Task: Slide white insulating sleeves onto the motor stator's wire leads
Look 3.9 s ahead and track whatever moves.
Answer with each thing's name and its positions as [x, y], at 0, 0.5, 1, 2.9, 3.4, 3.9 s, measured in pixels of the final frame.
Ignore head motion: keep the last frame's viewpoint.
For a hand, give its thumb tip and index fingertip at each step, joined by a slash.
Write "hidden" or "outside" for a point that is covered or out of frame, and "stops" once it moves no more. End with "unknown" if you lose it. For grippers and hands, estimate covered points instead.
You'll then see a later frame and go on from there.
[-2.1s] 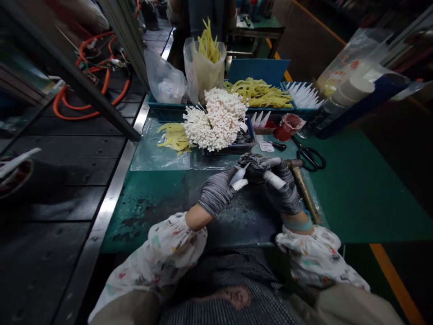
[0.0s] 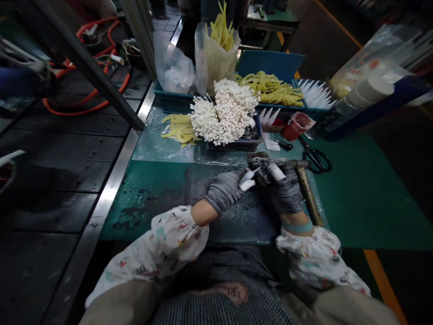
dark stained rag: [261, 168] [259, 172] [263, 172] [266, 179] [270, 174] [290, 164]
right hand: [267, 161]/[268, 169] [261, 165]/[267, 165] [269, 164]/[256, 165] [269, 169]/[266, 167] [280, 163]/[271, 160] [303, 149]/[297, 146]

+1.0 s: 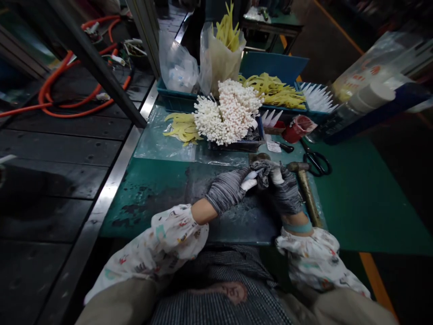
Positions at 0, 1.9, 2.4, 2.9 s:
dark stained rag: [265, 173] [267, 180] [271, 175] [292, 166]
left hand: [256, 179]/[257, 169] [254, 186]/[249, 180] [264, 182]/[247, 171] [270, 193]/[245, 178]
right hand: [271, 165]/[258, 165] [271, 170]/[267, 168] [281, 164]/[273, 161] [304, 151]/[299, 148]

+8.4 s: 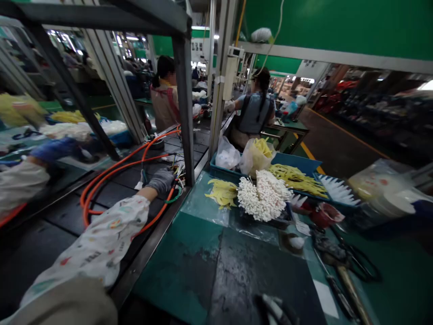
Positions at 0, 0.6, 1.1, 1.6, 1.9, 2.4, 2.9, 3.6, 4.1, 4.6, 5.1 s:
motor stator with orange cable: [175, 181] [195, 218] [218, 263] [222, 267] [225, 270] [226, 264] stops
curved yellow insulating strip: hidden hidden [225, 259] [235, 257] [241, 255] [254, 251] [271, 273] [273, 275] [290, 298] [278, 287] [307, 299]

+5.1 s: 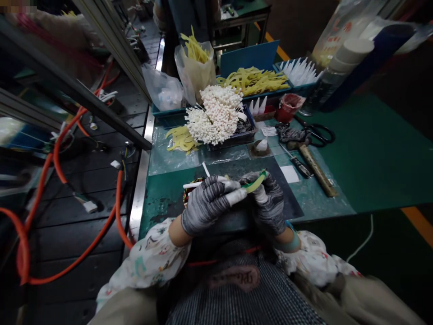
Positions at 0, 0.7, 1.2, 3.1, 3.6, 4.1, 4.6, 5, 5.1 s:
motor stator with orange cable: [197, 191] [197, 191] [200, 202] [201, 212] [212, 210] [214, 208] [215, 208] [217, 204] [216, 204]
curved yellow insulating strip: [255, 184] [242, 199] [229, 204] [197, 197] [210, 200] [213, 196] [215, 194] stops
left hand: [234, 202]/[245, 194] [234, 216]/[230, 200] [212, 192]/[204, 193] [199, 231]/[182, 202] [210, 233]/[192, 204] [224, 234]/[195, 200] [218, 222]/[199, 195] [216, 220]/[204, 192] [217, 218]/[203, 191]
right hand: [251, 180]/[241, 183] [237, 204]/[237, 197] [223, 216]/[219, 201] [218, 229]/[204, 231] [216, 224]/[217, 186] [222, 222]/[212, 200] [229, 216]/[217, 212] [228, 212]/[215, 201] [225, 212]/[216, 189]

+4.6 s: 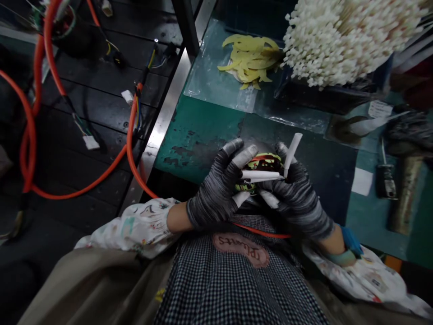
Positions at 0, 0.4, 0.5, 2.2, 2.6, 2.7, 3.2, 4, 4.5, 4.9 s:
motor stator with orange cable: [260, 173] [266, 170] [266, 170] [247, 151] [246, 152] [245, 151] [246, 151] [242, 152] [244, 151] [247, 152]
white cable tie: hidden hidden hidden hidden [292, 184] [275, 177] [260, 191] [256, 173] [253, 172] [260, 169]
left hand: [253, 189]/[258, 148] [251, 187]/[268, 148] [253, 185]/[267, 146] [247, 171]/[250, 169] [249, 174]/[249, 169] [249, 173]/[250, 169] [251, 174]/[249, 168] [254, 174]/[253, 166] [253, 175]/[249, 168] [254, 176]/[253, 170]
right hand: [261, 188]/[253, 178] [261, 183]/[258, 164] [258, 181]/[268, 152] [331, 89]/[338, 87] [373, 151]/[380, 154] [338, 167]/[358, 172] [275, 214]/[260, 206] [253, 161]/[251, 157] [255, 166]/[251, 165] [254, 196]/[243, 200]

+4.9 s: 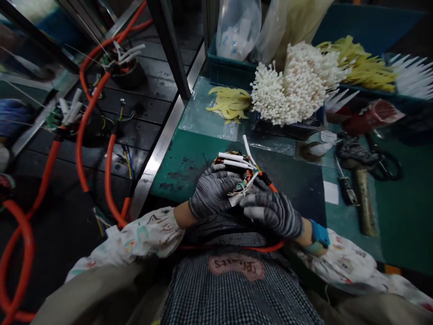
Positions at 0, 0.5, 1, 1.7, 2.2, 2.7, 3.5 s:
motor stator with orange cable: [235, 174] [232, 173] [230, 174] [224, 171] stops
white cable tie: [247, 187] [252, 183] [258, 179] [253, 160] stops
white cable tie: hidden hidden hidden hidden [249, 195] [240, 195] [227, 194]
left hand: [243, 194]/[242, 189] [224, 184]/[231, 183] [212, 189]/[218, 186] [229, 192]/[225, 186] [229, 197]/[225, 182] [228, 198]/[226, 183] [228, 196]/[223, 192]
right hand: [244, 212]/[236, 218] [244, 164]/[248, 147] [235, 156]/[234, 138] [257, 111]/[262, 108] [271, 196]/[280, 198] unknown

